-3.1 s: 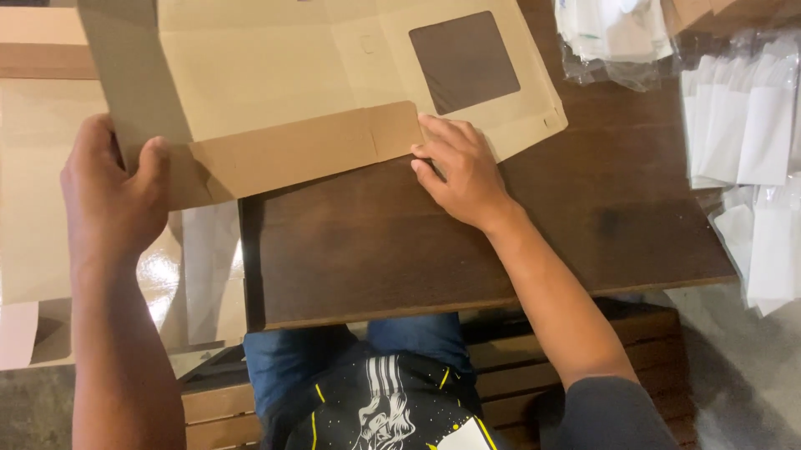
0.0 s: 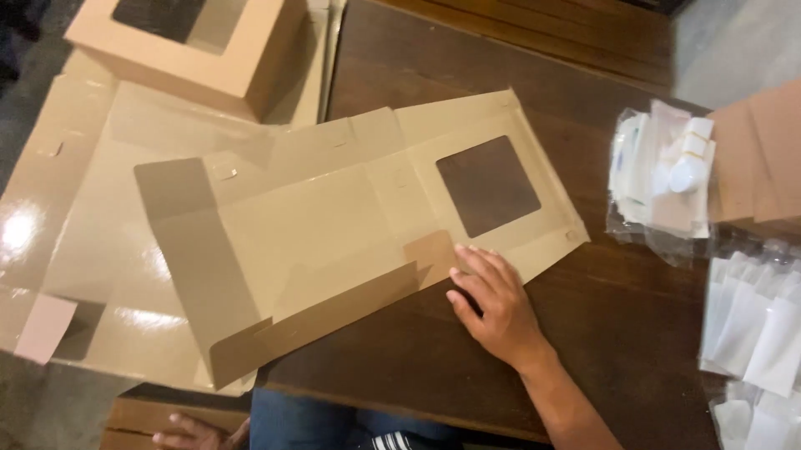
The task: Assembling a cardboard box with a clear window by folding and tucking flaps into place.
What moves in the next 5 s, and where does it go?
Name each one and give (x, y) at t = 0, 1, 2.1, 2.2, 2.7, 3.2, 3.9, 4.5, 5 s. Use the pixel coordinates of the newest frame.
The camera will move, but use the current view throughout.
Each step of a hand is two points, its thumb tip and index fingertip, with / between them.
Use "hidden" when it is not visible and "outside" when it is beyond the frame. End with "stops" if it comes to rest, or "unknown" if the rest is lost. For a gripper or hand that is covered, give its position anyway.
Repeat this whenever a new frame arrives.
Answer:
right hand: (450, 292)/(449, 274) (444, 291)/(450, 282) (435, 299)/(428, 285) (439, 296)/(437, 284) (464, 291)/(462, 280) (514, 307)/(511, 270) (562, 267)/(558, 243) (572, 261)/(562, 246) (554, 233)/(572, 245)

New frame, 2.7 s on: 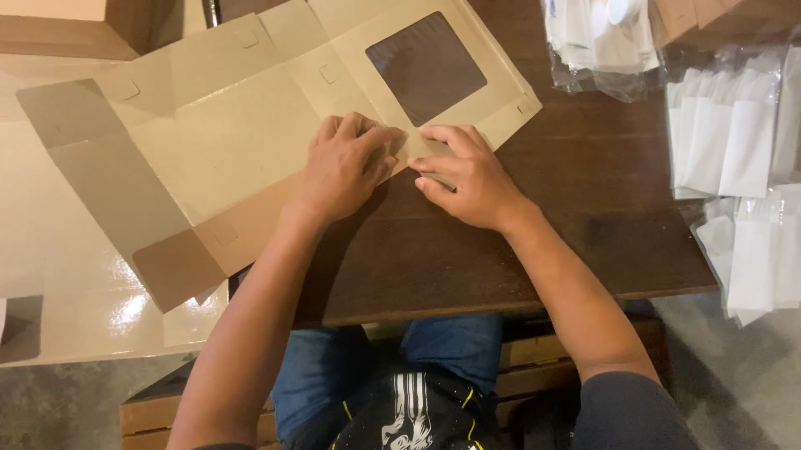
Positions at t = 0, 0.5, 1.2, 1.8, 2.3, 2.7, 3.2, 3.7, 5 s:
left hand: (391, 161)/(397, 142) (448, 207)/(409, 156) (438, 166)/(422, 165) (421, 154)/(400, 168) (406, 148)/(413, 129) (405, 146)/(410, 143) (395, 143)/(403, 152) (401, 147)/(410, 144) (401, 141)/(412, 142)
right hand: (423, 178)/(418, 168) (478, 181)/(465, 142) (518, 127)/(506, 100) (524, 113)/(514, 108) (503, 97)/(525, 105) (497, 103)/(530, 81) (497, 124)/(499, 122) (446, 170)/(438, 159) (519, 132)/(509, 125)

